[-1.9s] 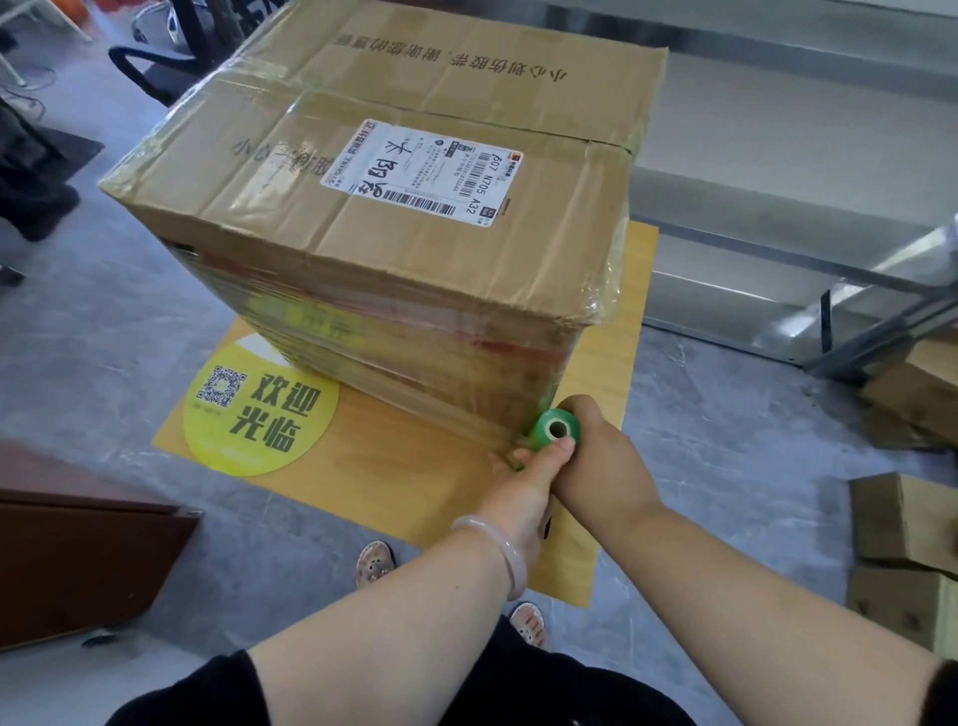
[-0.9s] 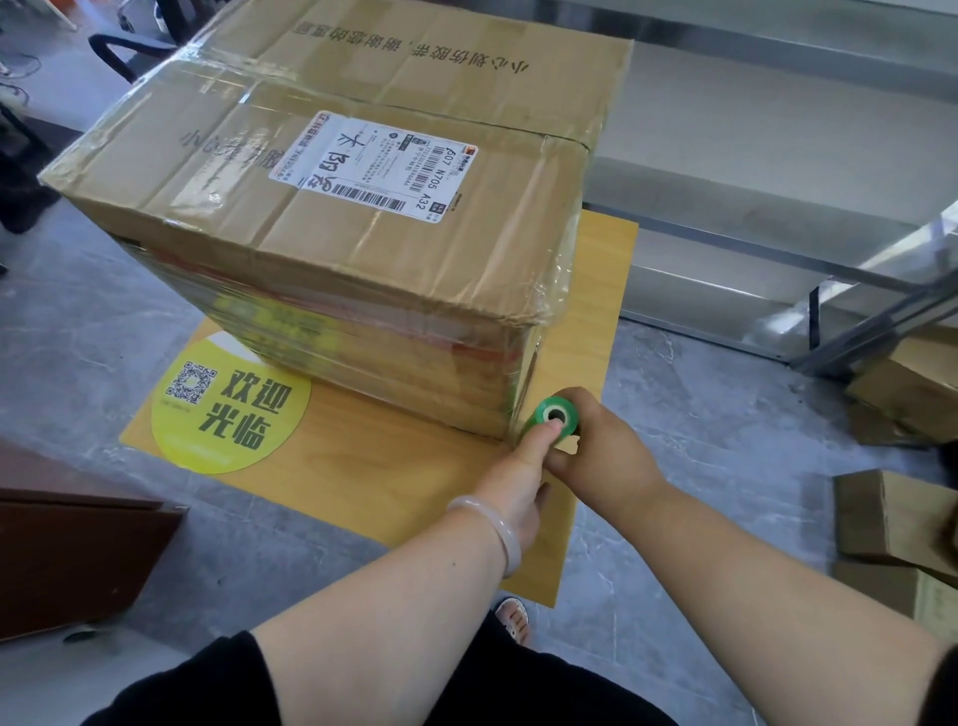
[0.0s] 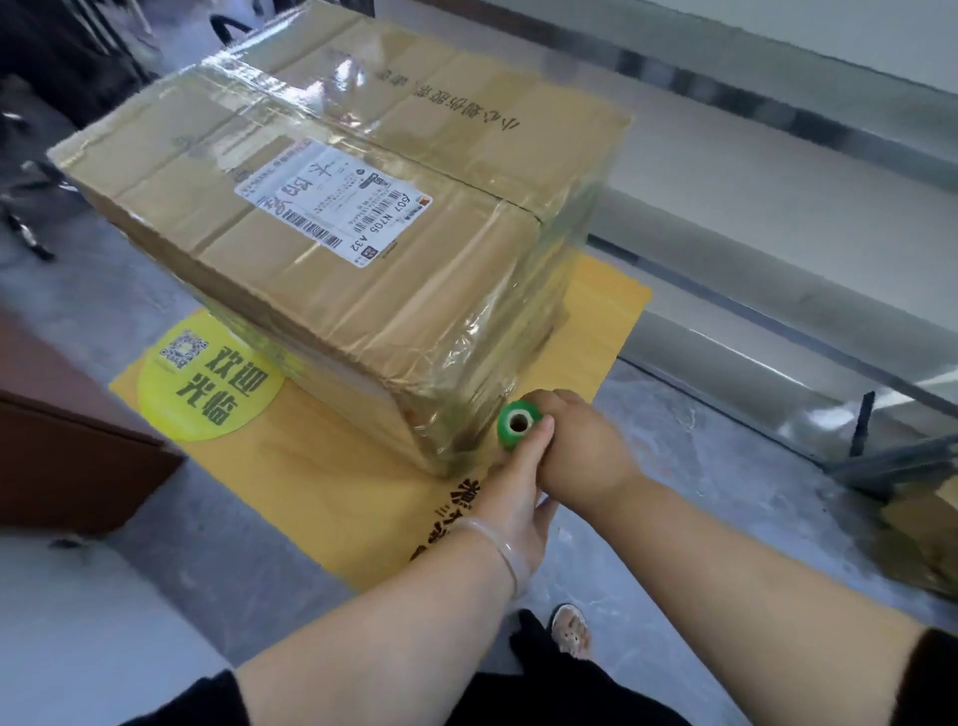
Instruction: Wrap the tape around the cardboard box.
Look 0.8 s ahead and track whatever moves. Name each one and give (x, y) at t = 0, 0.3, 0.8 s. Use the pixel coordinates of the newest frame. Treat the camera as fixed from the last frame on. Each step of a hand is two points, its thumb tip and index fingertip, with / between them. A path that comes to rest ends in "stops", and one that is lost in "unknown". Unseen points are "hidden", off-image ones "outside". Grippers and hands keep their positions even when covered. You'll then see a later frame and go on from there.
green roll of clear wrapping tape: (519, 424) (506, 404) (545, 388)
left hand: (552, 415)/(555, 417) (535, 399)/(547, 401) (536, 378)/(548, 379)
right hand: (517, 447)/(517, 422) (521, 441)/(501, 397) (533, 421)/(513, 365)

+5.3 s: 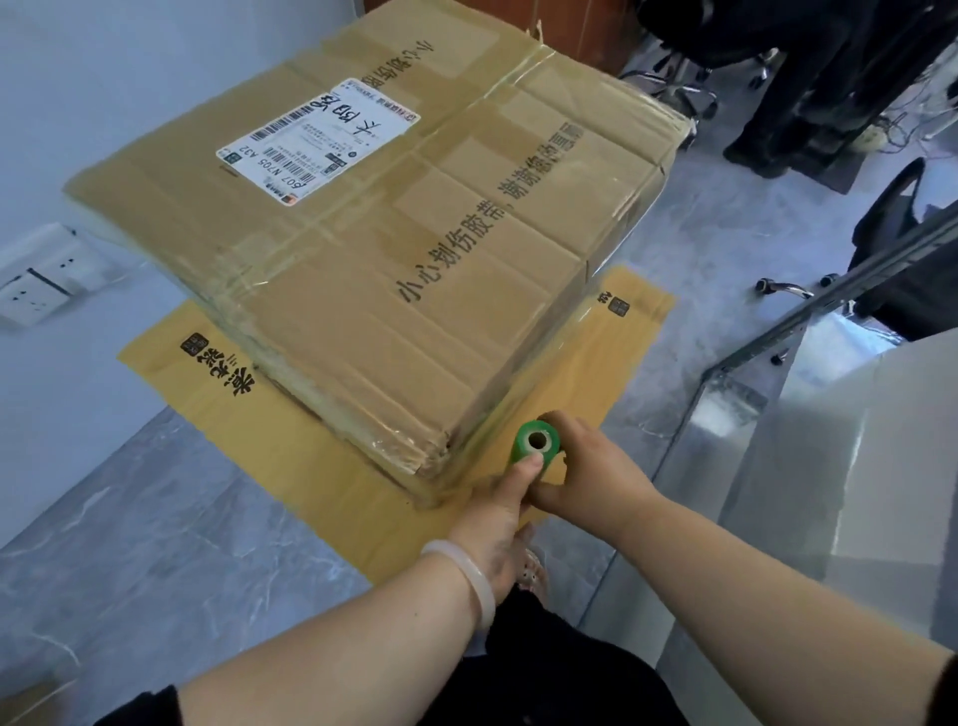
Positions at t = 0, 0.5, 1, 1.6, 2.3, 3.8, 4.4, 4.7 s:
green roll of clear wrapping tape: (536, 443) (528, 449) (528, 440) (533, 450) (553, 420) (615, 340) (624, 322) (637, 322)
right hand: (523, 482)/(530, 441) (523, 479)/(511, 436) (523, 473)/(501, 434) (558, 446)/(497, 432) (574, 430)/(519, 418) (644, 342)/(590, 338) (647, 331)/(608, 327) (660, 325)/(612, 329)

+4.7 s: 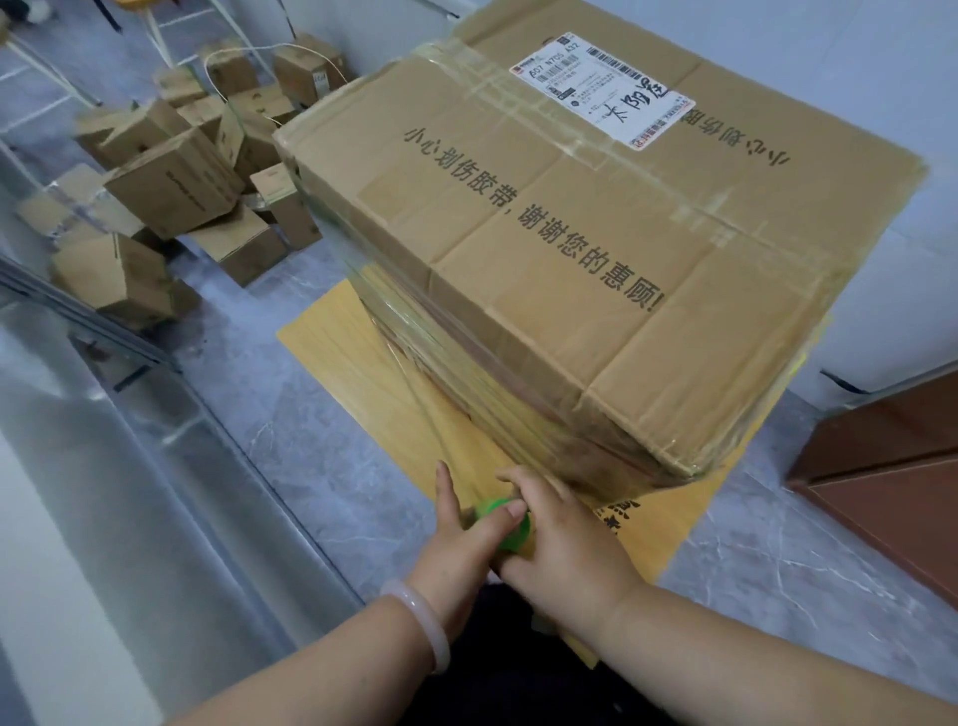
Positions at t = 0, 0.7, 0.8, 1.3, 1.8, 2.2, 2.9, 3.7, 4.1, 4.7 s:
green roll of clear wrapping tape: (504, 522) (589, 545) (608, 545) (672, 548) (699, 505) (709, 495) (735, 425) (784, 379) (789, 386) (833, 377)
left hand: (530, 515)/(445, 454) (619, 541)/(514, 499) (638, 555)/(523, 501) (696, 548)/(562, 492) (735, 510)/(595, 501) (712, 490)/(686, 490) (748, 413)/(672, 441) (813, 340)/(664, 452) (790, 364)/(703, 451) (884, 341)/(739, 441)
right hand: (493, 548)/(489, 475) (590, 591)/(587, 526) (601, 589)/(611, 534) (648, 584)/(661, 535) (695, 545)/(693, 505) (726, 537)/(687, 483) (776, 454)/(741, 425) (796, 411)/(797, 373) (820, 407)/(768, 398) (860, 394)/(803, 386)

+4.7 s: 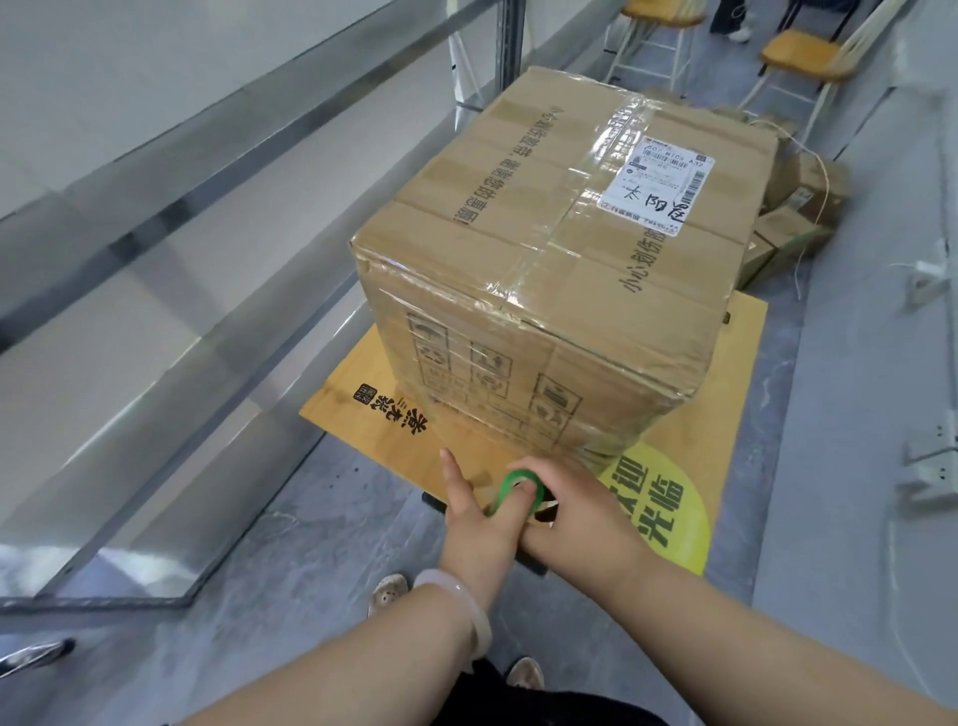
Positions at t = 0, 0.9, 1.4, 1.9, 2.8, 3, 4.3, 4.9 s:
green roll of clear wrapping tape: (519, 491) (563, 511) (636, 502) (678, 499) (710, 402) (707, 394) (735, 312) (745, 276)
left hand: (543, 483)/(449, 435) (579, 495)/(475, 436) (663, 491)/(543, 508) (700, 494)/(589, 491) (766, 403)/(652, 435) (755, 395)/(651, 424) (770, 284)/(662, 366) (778, 263)/(659, 359)
right hand: (510, 519)/(504, 467) (551, 543)/(548, 505) (628, 532)/(612, 487) (684, 534)/(648, 478) (712, 441)/(711, 400) (720, 433)/(696, 394) (760, 338)/(730, 310) (761, 307)/(746, 274)

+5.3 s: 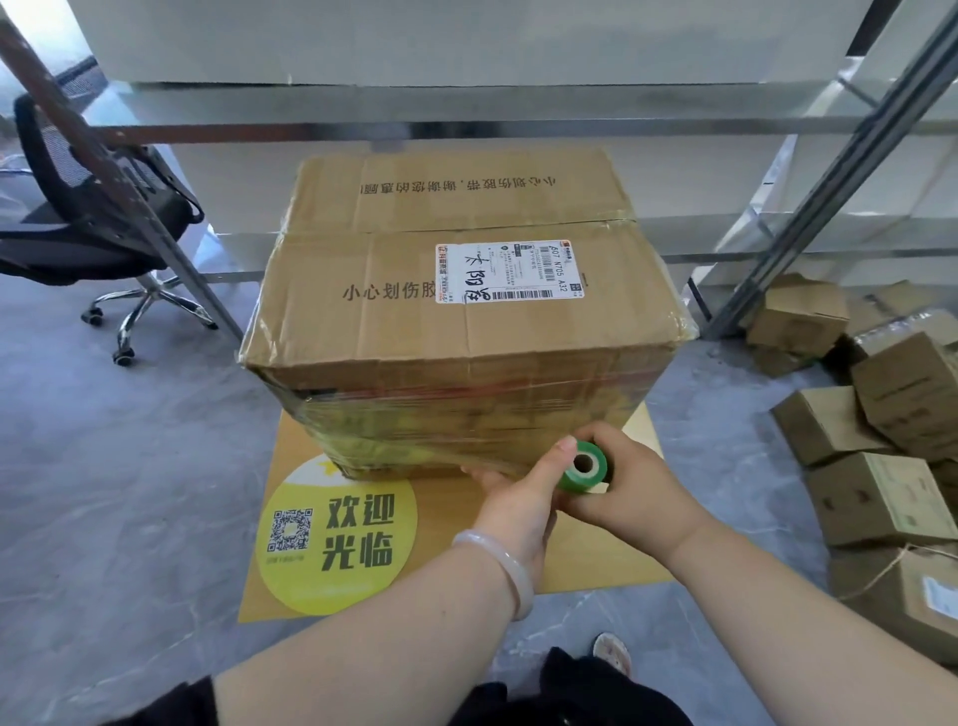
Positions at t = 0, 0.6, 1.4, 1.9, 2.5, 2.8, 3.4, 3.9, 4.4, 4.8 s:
green roll of clear wrapping tape: (582, 466) (593, 449) (677, 428) (698, 387) (712, 330) (704, 323) (672, 270) (670, 242) (640, 231) (618, 227)
left hand: (582, 444)/(473, 453) (637, 453)/(618, 455) (694, 416)/(595, 435) (707, 381)/(671, 399) (714, 317)/(674, 344) (715, 302)/(666, 332) (710, 241)/(619, 313) (699, 210)/(615, 312) (635, 229)/(611, 330) (634, 194)/(608, 320)
right hand: (545, 495)/(565, 457) (581, 486)/(590, 445) (666, 469)/(679, 416) (692, 425)/(690, 403) (721, 364)/(724, 338) (731, 356)/(696, 327) (694, 300)/(674, 283) (700, 263)/(680, 243) (672, 247)/(651, 226) (649, 230)/(612, 227)

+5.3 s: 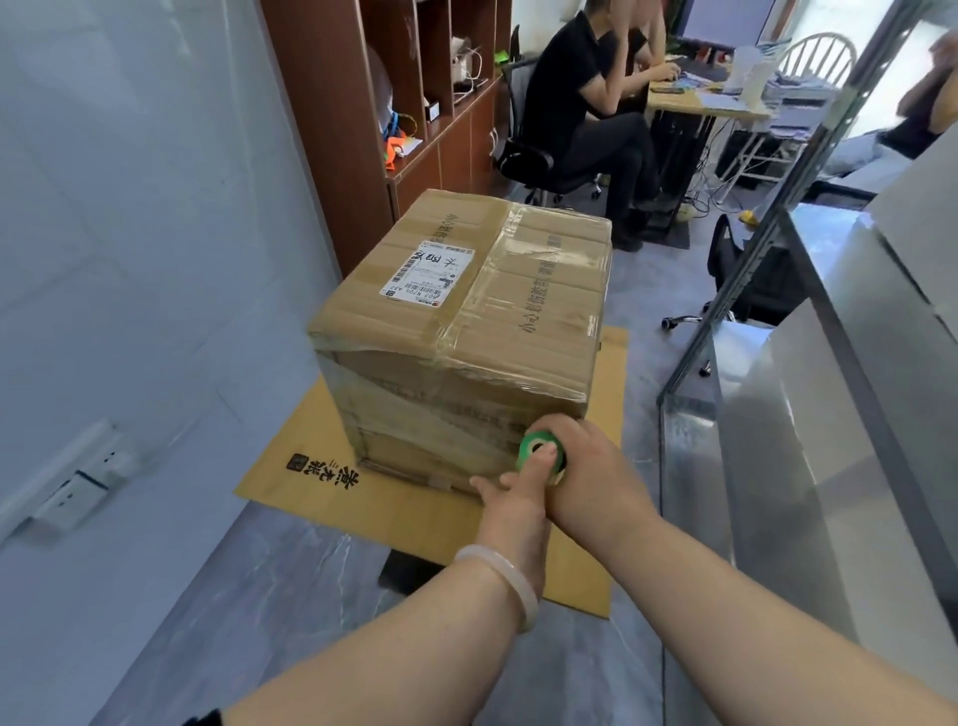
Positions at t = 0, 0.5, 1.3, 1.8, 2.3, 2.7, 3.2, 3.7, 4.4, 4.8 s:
green roll of clear wrapping tape: (540, 455) (578, 470) (636, 416) (634, 401) (620, 384) (626, 361) (618, 366) (621, 343) (632, 330) (625, 323)
left hand: (556, 439)/(492, 470) (599, 466)/(522, 473) (650, 396)/(634, 431) (651, 380)/(614, 423) (617, 364)/(621, 392) (639, 341)/(623, 370) (632, 336)/(593, 371) (635, 310)/(602, 352) (656, 309)/(604, 343) (655, 306)/(573, 365)
right hand: (503, 470)/(525, 430) (558, 502)/(561, 456) (624, 446)/(612, 420) (624, 437)/(606, 411) (632, 413)/(606, 383) (634, 386)/(618, 362) (646, 362)/(595, 359) (665, 334)/(621, 313) (666, 329)/(610, 339) (654, 326)/(609, 308)

